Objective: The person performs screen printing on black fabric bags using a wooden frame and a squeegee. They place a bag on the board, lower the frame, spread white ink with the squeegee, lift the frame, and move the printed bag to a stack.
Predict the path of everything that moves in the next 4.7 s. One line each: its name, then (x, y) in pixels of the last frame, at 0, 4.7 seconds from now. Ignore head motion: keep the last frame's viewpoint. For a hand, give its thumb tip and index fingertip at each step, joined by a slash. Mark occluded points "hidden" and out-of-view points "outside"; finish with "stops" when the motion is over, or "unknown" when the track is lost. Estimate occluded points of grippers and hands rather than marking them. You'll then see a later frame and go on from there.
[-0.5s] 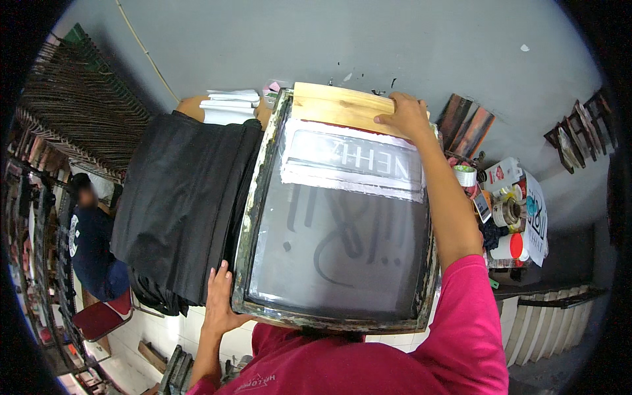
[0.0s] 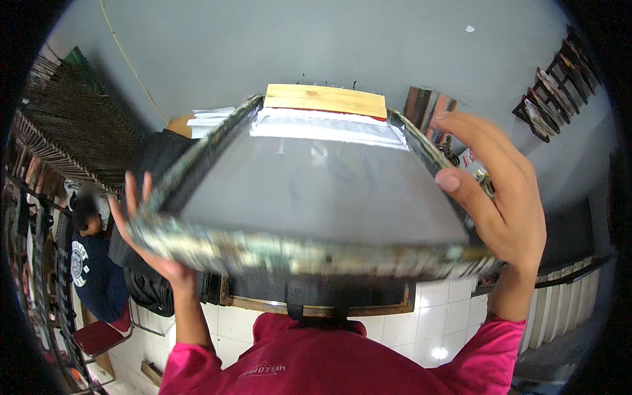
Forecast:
wooden screen printing frame: (316, 178) (362, 74)
left hand: (179, 262)/(115, 192) (372, 130)/(358, 107)
right hand: (447, 171)/(452, 122) (469, 15)/(483, 51)

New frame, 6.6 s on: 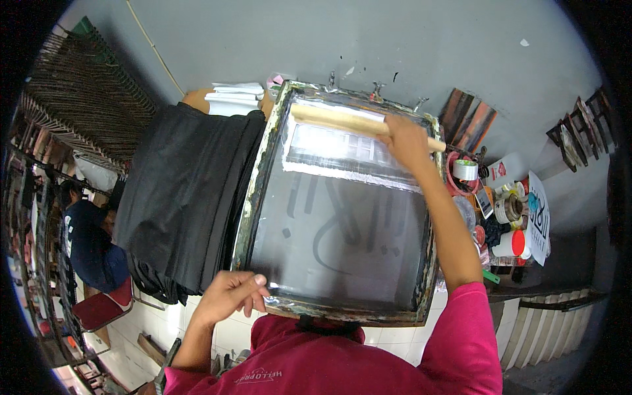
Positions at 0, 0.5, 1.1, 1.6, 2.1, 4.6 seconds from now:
wooden squeegee: (365, 127) (360, 112) (359, 165) (366, 135) (362, 101) hidden
left hand: (261, 276)/(265, 296) (314, 104)/(312, 88) (303, 162)/(301, 148) (264, 246)/(237, 195) (259, 305)/(224, 257) (221, 211)/(214, 207)
right hand: (381, 138)/(389, 126) (378, 129)/(398, 119) (377, 176)/(399, 169) (386, 149)/(399, 139) (380, 114)/(397, 95) unknown

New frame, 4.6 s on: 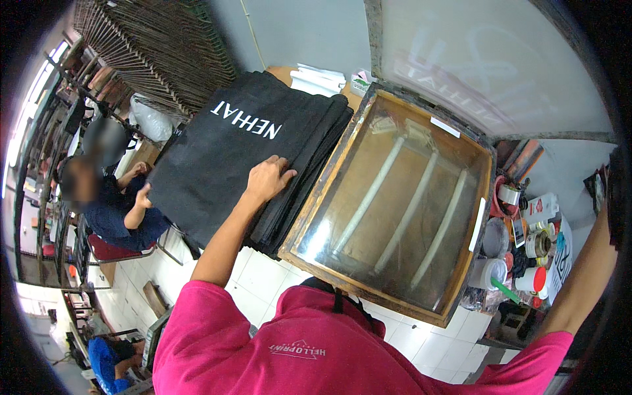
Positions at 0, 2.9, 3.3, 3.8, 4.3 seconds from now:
wooden screen printing frame: hidden (461, 64) (425, 183) (393, 198) (393, 197)
wooden squeegee: hidden hidden (502, 143) (434, 112) (434, 153)
black fabric bag: hidden (405, 207) (401, 285) hidden hidden
left hand: (290, 173)/(283, 168) (488, 156)/(465, 119) (325, 235)/(329, 232) (319, 269)/(323, 279) (319, 270)/(324, 282)

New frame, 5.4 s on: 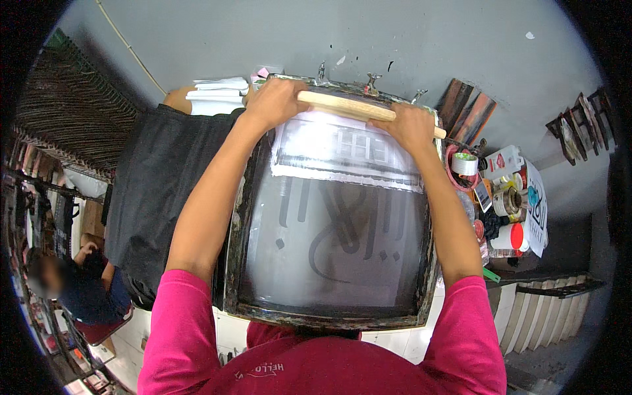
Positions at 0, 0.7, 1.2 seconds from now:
wooden squeegee: (357, 110) (352, 175) (359, 104)
left hand: (309, 105)/(305, 90) (293, 181)/(289, 158) (248, 321)/(209, 256)
right hand: (371, 125)/(395, 116) (377, 185)/(390, 175) (371, 121)/(391, 109)

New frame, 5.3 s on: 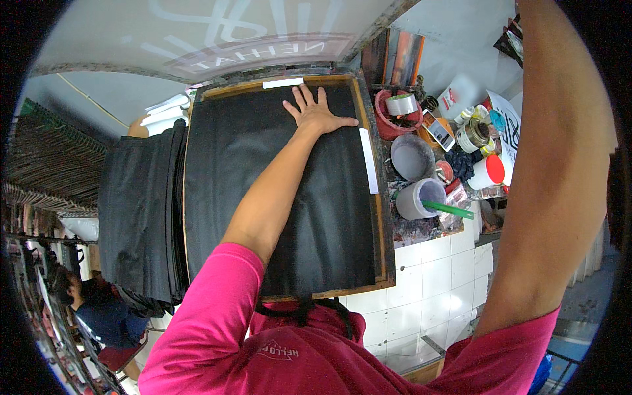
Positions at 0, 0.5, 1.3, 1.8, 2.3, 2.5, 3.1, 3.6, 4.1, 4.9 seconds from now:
wooden screen printing frame: hidden hidden (249, 185) (275, 181) (263, 179) (263, 179) (266, 182) (269, 178) (276, 180) (280, 180)
wooden squeegee: hidden hidden (200, 98) (266, 73) (266, 72) (262, 74) (251, 91) (275, 119) (273, 86) (274, 101)
black fabric bag: (281, 193) (282, 188) (278, 294) hidden hidden hidden hidden hidden hidden hidden
left hand: (357, 127)/(318, 88) (357, 123)/(318, 84) (172, 294)/(194, 281) (235, 291)/(252, 297) (177, 256)/(172, 247) (175, 252)/(177, 243) (168, 253)/(177, 243) (168, 253)/(176, 243) (164, 255)/(175, 245) (163, 250)/(176, 246)

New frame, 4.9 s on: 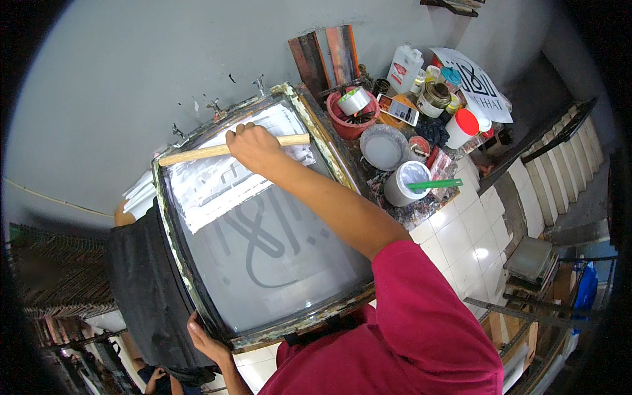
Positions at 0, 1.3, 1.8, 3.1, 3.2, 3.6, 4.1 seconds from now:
wooden screen printing frame: (269, 219) (258, 223) (242, 228) (242, 228) (242, 228) (254, 223) (222, 262)
wooden squeegee: (233, 149) (237, 172) (219, 127) (240, 166) (233, 153) (220, 124) (147, 187)
left hand: (191, 323)/(200, 314) (195, 325)/(199, 314) (158, 222)/(143, 208) (199, 277)/(161, 256) (212, 302)/(171, 276) (261, 344)/(205, 323) (208, 377)/(144, 360)
right hand: (242, 146)/(241, 138) (248, 173)/(246, 162) (227, 128)/(231, 110) (262, 160)/(266, 145) (253, 151)/(260, 134) (233, 128)/(236, 100) (209, 142)/(212, 78)

